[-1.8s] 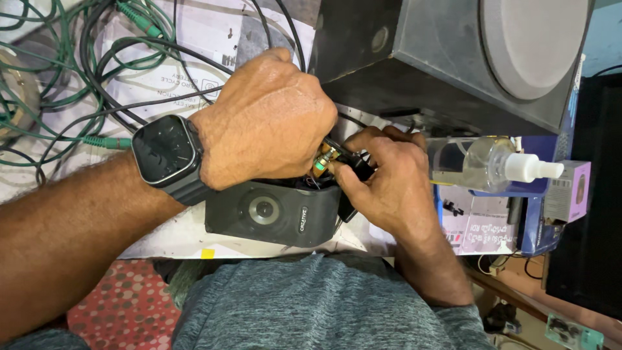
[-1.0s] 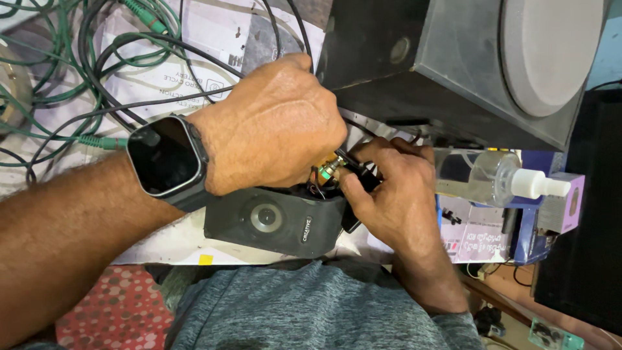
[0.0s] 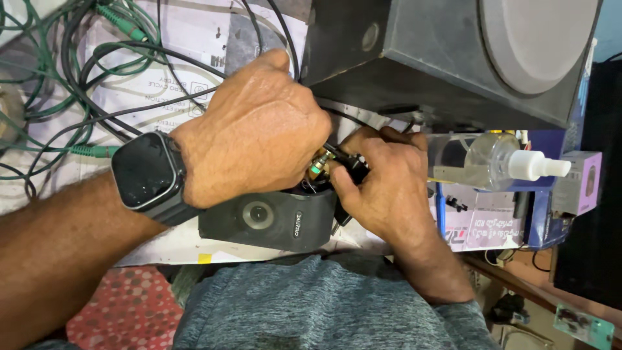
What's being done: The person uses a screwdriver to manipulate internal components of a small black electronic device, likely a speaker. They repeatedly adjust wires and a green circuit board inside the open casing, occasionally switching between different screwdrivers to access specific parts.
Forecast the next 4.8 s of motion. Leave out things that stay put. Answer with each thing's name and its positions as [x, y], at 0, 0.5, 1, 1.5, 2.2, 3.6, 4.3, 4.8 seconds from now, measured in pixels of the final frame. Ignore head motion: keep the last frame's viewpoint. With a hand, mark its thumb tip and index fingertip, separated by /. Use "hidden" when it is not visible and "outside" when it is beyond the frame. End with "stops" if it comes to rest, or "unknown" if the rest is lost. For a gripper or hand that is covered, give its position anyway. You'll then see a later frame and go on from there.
small black Creative speaker: [268, 209] [273, 206] [272, 207] [285, 198] [249, 193] [164, 179] [234, 193] [233, 192]
small circuit board: [320, 163] [325, 155] [326, 157] [326, 160] [285, 159] [205, 141] [269, 155] [267, 157]
left hand: [301, 150]/[287, 144] [320, 173]/[300, 139] [319, 172]/[293, 140] [318, 168]/[299, 134] [275, 163]/[267, 125] [192, 145]/[186, 158] [264, 164]/[249, 155] [261, 163]/[248, 137]
right hand: [333, 167]/[346, 154] [333, 165]/[346, 154] [335, 166]/[348, 153] [470, 239]/[478, 224] [461, 219]/[466, 210] [471, 235]/[474, 228] [456, 228]/[460, 216] [450, 232]/[452, 219]

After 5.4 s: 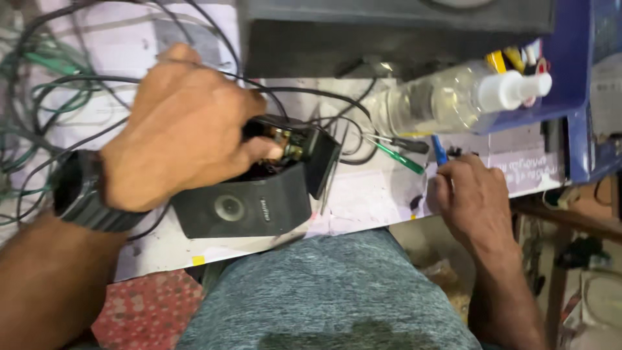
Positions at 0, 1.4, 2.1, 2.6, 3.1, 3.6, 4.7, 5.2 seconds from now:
small black Creative speaker: [248, 190] [232, 192] [236, 189] [236, 191] [231, 188] [232, 190] [233, 192] [237, 196]
small circuit board: [285, 143] [270, 147] [272, 141] [271, 145] [269, 141] [270, 141] [268, 143] [270, 146]
black-handled screwdriver: [405, 144] [405, 144] [405, 144] [405, 144] [390, 142] [411, 192] [354, 220] [354, 220]
tiny black screw: hidden hidden [340, 185] [355, 182] [355, 182] [355, 182] [355, 182] hidden
left hand: [279, 153]/[253, 124] [256, 142]/[229, 126] [265, 148]/[232, 127] [258, 155]/[238, 114] [259, 156]/[232, 117] [255, 151]/[228, 121] [257, 152]/[228, 121] [265, 152]/[230, 127]
right hand: [439, 179]/[444, 170] [290, 145]/[289, 135] [362, 185]/[367, 177] [390, 179]/[385, 170] [405, 154]/[408, 134] [402, 199]/[407, 180] [359, 191]/[359, 180] [352, 189]/[344, 178]

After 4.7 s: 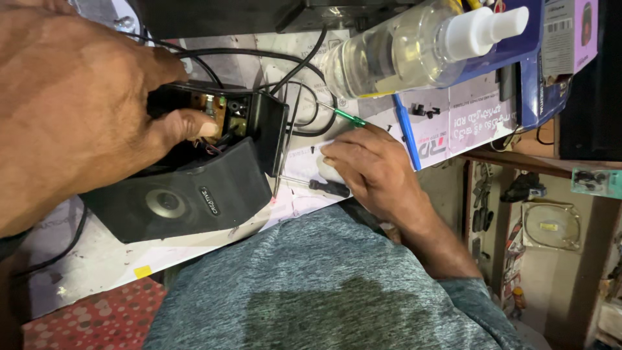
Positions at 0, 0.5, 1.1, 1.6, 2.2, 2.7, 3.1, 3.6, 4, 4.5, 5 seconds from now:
small black Creative speaker: [180, 180] [183, 186] [183, 186] [168, 193] [170, 194] [173, 193] [173, 193] [174, 191] [174, 190] [177, 187] [182, 182]
small circuit board: [216, 117] [217, 120] [216, 121] [204, 135] [205, 131] [209, 130] [206, 131] [208, 127] [209, 127] [206, 125] [202, 131]
left hand: [203, 129]/[159, 92] [211, 128]/[160, 100] [208, 126]/[162, 97] [186, 128]/[154, 105] [176, 120]/[148, 105] [178, 118]/[150, 102] [185, 125]/[150, 104] [184, 123]/[146, 105] [184, 119]/[148, 101] [185, 123]/[150, 99] [196, 121]/[151, 98]
right hand: [328, 163]/[328, 150] [320, 161]/[310, 150] [318, 163]/[321, 153] [232, 141]/[226, 131] [225, 134]/[223, 123] [239, 134]/[231, 124] [250, 150]/[238, 140] [250, 138]/[236, 132] [237, 127]/[229, 120] [230, 131]/[223, 124] [229, 119]/[209, 111]

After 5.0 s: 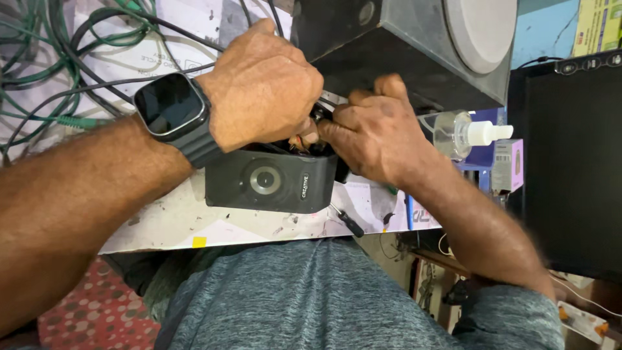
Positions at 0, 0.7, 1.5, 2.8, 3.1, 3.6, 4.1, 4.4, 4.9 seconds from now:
small black Creative speaker: [272, 171] [273, 173] [276, 175] [275, 178] [278, 178] [280, 177] [282, 177] [285, 178] [277, 173]
left hand: [306, 130]/[282, 105] [307, 134]/[285, 102] [310, 139]/[287, 105] [309, 142]/[287, 109] [311, 142]/[286, 107] [311, 139]/[285, 108] [311, 141]/[289, 114] [309, 143]/[290, 117] [297, 140]/[283, 104]
right hand: [331, 136]/[321, 126] [329, 139]/[327, 128] [328, 143]/[327, 132] [323, 140]/[329, 132] [325, 142]/[328, 131] [325, 144]/[331, 131] [390, 184]/[399, 172] [413, 209]/[422, 192] [384, 223]/[390, 205]

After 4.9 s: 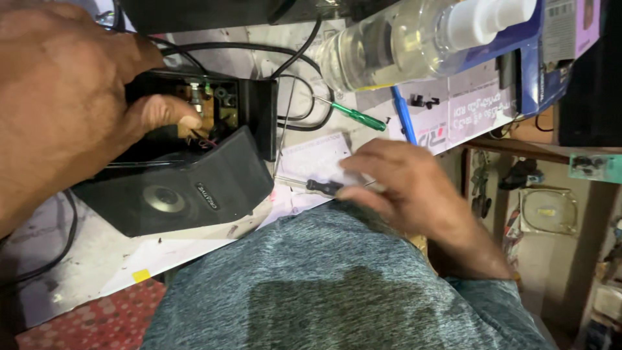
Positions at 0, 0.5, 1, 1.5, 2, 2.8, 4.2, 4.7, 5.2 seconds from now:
small black Creative speaker: [177, 170] [170, 181] [163, 186] [161, 192] [160, 191] [161, 192] [160, 191] [147, 197] [136, 204]
small circuit board: [204, 112] [194, 124] [190, 126] [186, 130] [185, 128] [186, 129] [183, 129] [178, 138] [176, 151]
metal tweezers: [284, 131] [319, 159] [375, 202] [292, 176] [275, 160] [274, 161] [286, 138] [296, 117] [304, 104]
left hand: [182, 120]/[146, 75] [182, 121]/[147, 87] [180, 130]/[145, 97] [180, 134]/[141, 102] [184, 134]/[138, 102] [185, 133]/[141, 104] [180, 133]/[135, 104] [178, 136]/[163, 87] [169, 131]/[165, 120]
right hand: [344, 185]/[347, 158] [294, 160]/[271, 150] [329, 190]/[324, 174] [263, 163]/[265, 156] [243, 149]/[240, 142] [245, 148]/[243, 144] [260, 134]/[264, 128] [272, 122]/[282, 108] [279, 114]/[291, 98]

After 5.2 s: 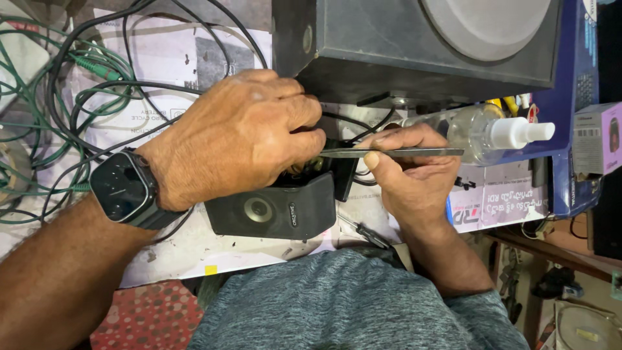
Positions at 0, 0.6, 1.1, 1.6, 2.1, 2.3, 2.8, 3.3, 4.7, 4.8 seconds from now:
small circuit board: [306, 167] [309, 167] [314, 164] [314, 164] [314, 164] [314, 164] [314, 164] [314, 164] [300, 154] [299, 154]
metal tweezers: [391, 153] [394, 151] [397, 186] [399, 183] [401, 182] [401, 182] [403, 183] [403, 183] [372, 181] [370, 180]
left hand: [303, 153]/[304, 145] [307, 158]/[302, 150] [325, 144]/[318, 135] [327, 150]/[319, 135] [328, 149]/[321, 135] [328, 150]/[321, 135] [332, 149]/[322, 138] [333, 152]/[322, 140] [283, 148]/[289, 124] [283, 147]/[287, 126]
right hand: [370, 156]/[383, 146] [373, 153]/[388, 143] [374, 176]/[403, 170] [373, 176]/[401, 168] [374, 173]/[402, 167] [376, 175]/[404, 166] [376, 174]/[406, 167] [374, 172]/[405, 165] [351, 170]/[365, 172] [349, 170]/[362, 171]

